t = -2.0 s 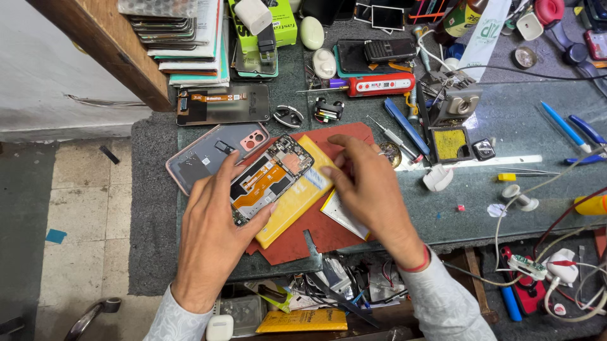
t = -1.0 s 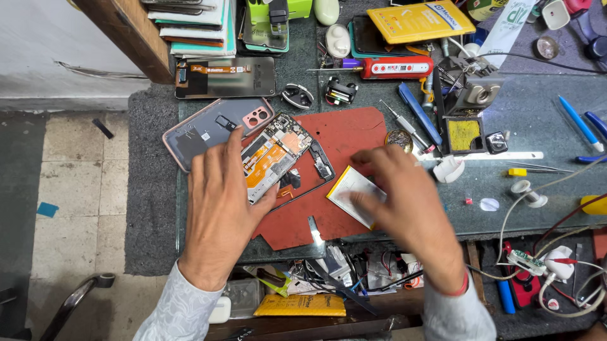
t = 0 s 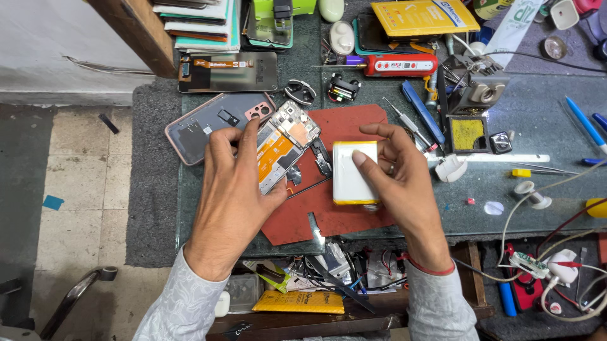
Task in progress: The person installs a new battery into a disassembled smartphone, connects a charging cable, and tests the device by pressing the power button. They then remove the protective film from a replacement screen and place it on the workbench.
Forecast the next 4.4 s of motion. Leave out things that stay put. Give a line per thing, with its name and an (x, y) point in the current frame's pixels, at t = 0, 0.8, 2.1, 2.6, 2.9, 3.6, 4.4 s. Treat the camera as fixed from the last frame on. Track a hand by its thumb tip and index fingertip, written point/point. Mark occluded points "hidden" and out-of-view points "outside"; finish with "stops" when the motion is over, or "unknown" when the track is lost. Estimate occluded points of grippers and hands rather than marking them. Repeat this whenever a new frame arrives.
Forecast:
disassembled smartphone: (281, 144) (324, 165) (321, 160) (332, 160) (342, 167) (338, 178) (354, 181)
white battery with yellow edges: (356, 172) (366, 161) (434, 202) (435, 157) (408, 193) (339, 194) (351, 201)
left hand: (283, 183)/(254, 117) (321, 165)/(321, 145) (345, 172)/(316, 136) (324, 152)/(327, 125) (336, 162)/(337, 129) (299, 166)/(331, 137) (354, 199)/(343, 144)
right hand: (358, 159)/(363, 132) (375, 151)/(366, 142) (420, 198)/(417, 185) (419, 160)/(426, 138) (412, 199)/(416, 181) (347, 223)/(337, 185) (383, 168)/(383, 151)

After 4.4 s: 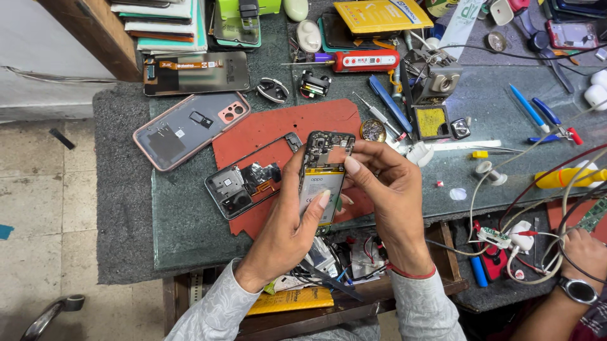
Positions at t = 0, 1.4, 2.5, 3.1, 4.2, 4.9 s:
disassembled smartphone: (323, 177) (310, 176) stops
white battery with yellow edges: (321, 195) (310, 191) stops
left hand: (325, 194)/(310, 142) (316, 181)/(308, 146) (311, 183)/(307, 150) stops
right hand: (350, 163)/(350, 146) (457, 272)/(446, 253) (552, 213)/(564, 192) (587, 199)/(600, 196) (551, 214)/(577, 197) (531, 244)/(540, 250)

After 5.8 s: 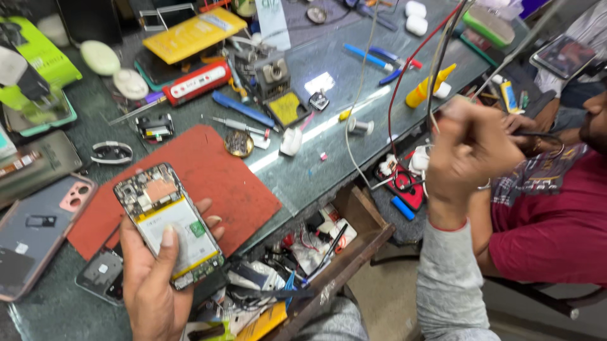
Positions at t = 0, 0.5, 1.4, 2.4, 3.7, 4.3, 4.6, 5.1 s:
disassembled smartphone: (169, 224) (173, 228) (169, 232) (123, 244) (129, 228) (125, 230) (124, 230) (135, 231)
white battery with yellow edges: (176, 237) (180, 238) (175, 244) (136, 254) (141, 234) (138, 235) (138, 236) (147, 237)
beige charging cable: (438, 114) (510, 3) (529, 100) (339, 192) (311, 193) (317, 203) (308, 191) (296, 191)
left hand: (169, 227)/(157, 196) (173, 229)/(159, 196) (167, 235)/(158, 201) (115, 251)/(98, 217) (149, 243)/(98, 205) (150, 244)/(102, 207) (150, 246)/(106, 209) (163, 253)/(110, 202)
right hand: (460, 102)/(457, 111) outside (507, 73)/(504, 66) (399, 115)/(400, 96) (234, 259)/(226, 248) (228, 267)/(222, 253) (225, 267)/(219, 255) (195, 279)/(178, 242)

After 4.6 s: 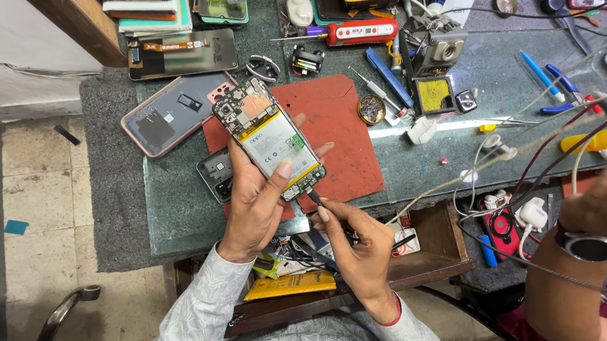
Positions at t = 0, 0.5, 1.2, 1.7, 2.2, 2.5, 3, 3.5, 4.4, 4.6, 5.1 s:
disassembled smartphone: (269, 139) (278, 144) (297, 158) (313, 167) (307, 163) (308, 165) (311, 168) (318, 169) (344, 113) (334, 112) (330, 120)
white battery with yellow edges: (278, 150) (285, 154) (301, 175) (314, 181) (309, 178) (309, 180) (311, 182) (317, 185) hidden hidden hidden
beige charging cable: (446, 186) (445, 181) (451, 172) (460, 188) (447, 189) (449, 191) (452, 191) (448, 195) (473, 188) (470, 190) (477, 191)
left hand: (288, 165)/(259, 112) (297, 176)/(266, 107) (300, 163)/(297, 129) (313, 172)/(311, 133) (307, 169)/(303, 132) (309, 170)/(306, 133) (311, 173)/(302, 130) (316, 178)/(307, 137) (305, 143)/(277, 81) (315, 136)/(334, 115) (307, 135)/(318, 150)
right hand: (324, 214)/(323, 200) (298, 211)/(308, 172) (333, 162)/(338, 134) (340, 120)/(330, 129) (326, 143)/(321, 114) (326, 145)/(325, 115) (319, 148)/(322, 118) (313, 152)/(330, 122) (350, 168)/(356, 139) (342, 161)/(342, 130) (333, 166)/(339, 146)

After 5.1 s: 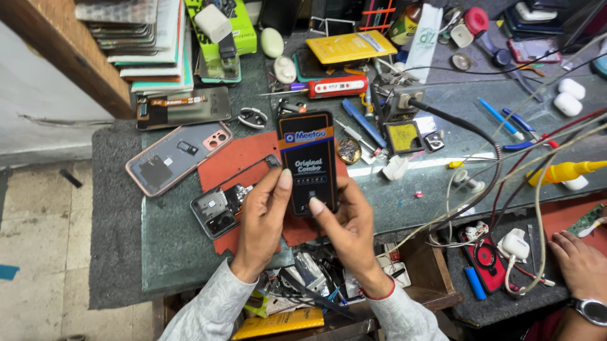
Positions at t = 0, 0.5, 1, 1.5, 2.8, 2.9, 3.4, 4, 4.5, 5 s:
disassembled smartphone: (308, 163) (311, 165) (328, 158) (339, 156) (338, 159) (338, 160) (326, 165) stops
beige charging cable: (436, 221) (447, 218) (488, 201) (497, 204) (501, 206) (502, 208) (461, 226) (458, 218) (451, 214) (441, 213)
left hand: (287, 176)/(298, 189) (297, 183)/(301, 172) (291, 188)/(283, 157) (253, 204)/(234, 159) (258, 200)/(239, 150) (270, 198)/(249, 147) (304, 189)/(303, 166) (304, 192)/(302, 170) stops
right hand: (313, 203)/(318, 185) (317, 204)/(319, 186) (333, 193)/(332, 177) (342, 190)/(342, 174) (343, 191)/(339, 177) (342, 192)/(338, 178) (332, 202)/(330, 184) stops

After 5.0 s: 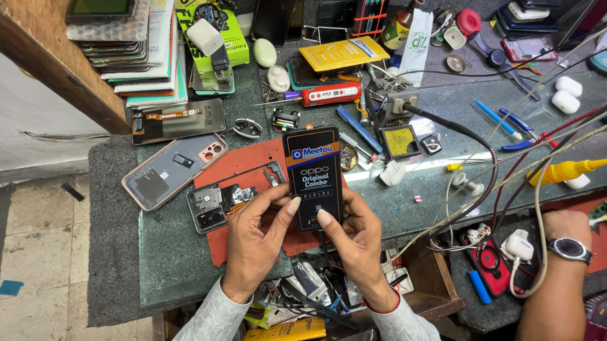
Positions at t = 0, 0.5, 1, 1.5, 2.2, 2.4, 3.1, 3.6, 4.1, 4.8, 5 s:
disassembled smartphone: (314, 178) (309, 186) (308, 196) (302, 195) (313, 187) (317, 190) (288, 228) stops
beige charging cable: (436, 225) (432, 221) (425, 216) (412, 224) (420, 235) (425, 238) (407, 253) (414, 255) stops
left hand: (296, 206)/(294, 187) (292, 191)/(279, 159) (300, 179)/(297, 160) (293, 171)/(291, 157) (262, 227)/(261, 211) (234, 231)/(233, 215) (228, 219)/(220, 201) (201, 143)/(205, 112) (206, 148)/(208, 101) (206, 138)/(201, 101) (201, 139)/(201, 118)
right hand: (322, 214)/(323, 196) (320, 221)/(321, 203) (317, 228)/(319, 212) (315, 228)/(316, 210) (325, 217)/(325, 205) (334, 216)/(337, 202) (328, 228)/(315, 218) (325, 243)/(318, 225) (322, 152)/(326, 139) (325, 179)/(320, 177) (324, 200)/(319, 195)

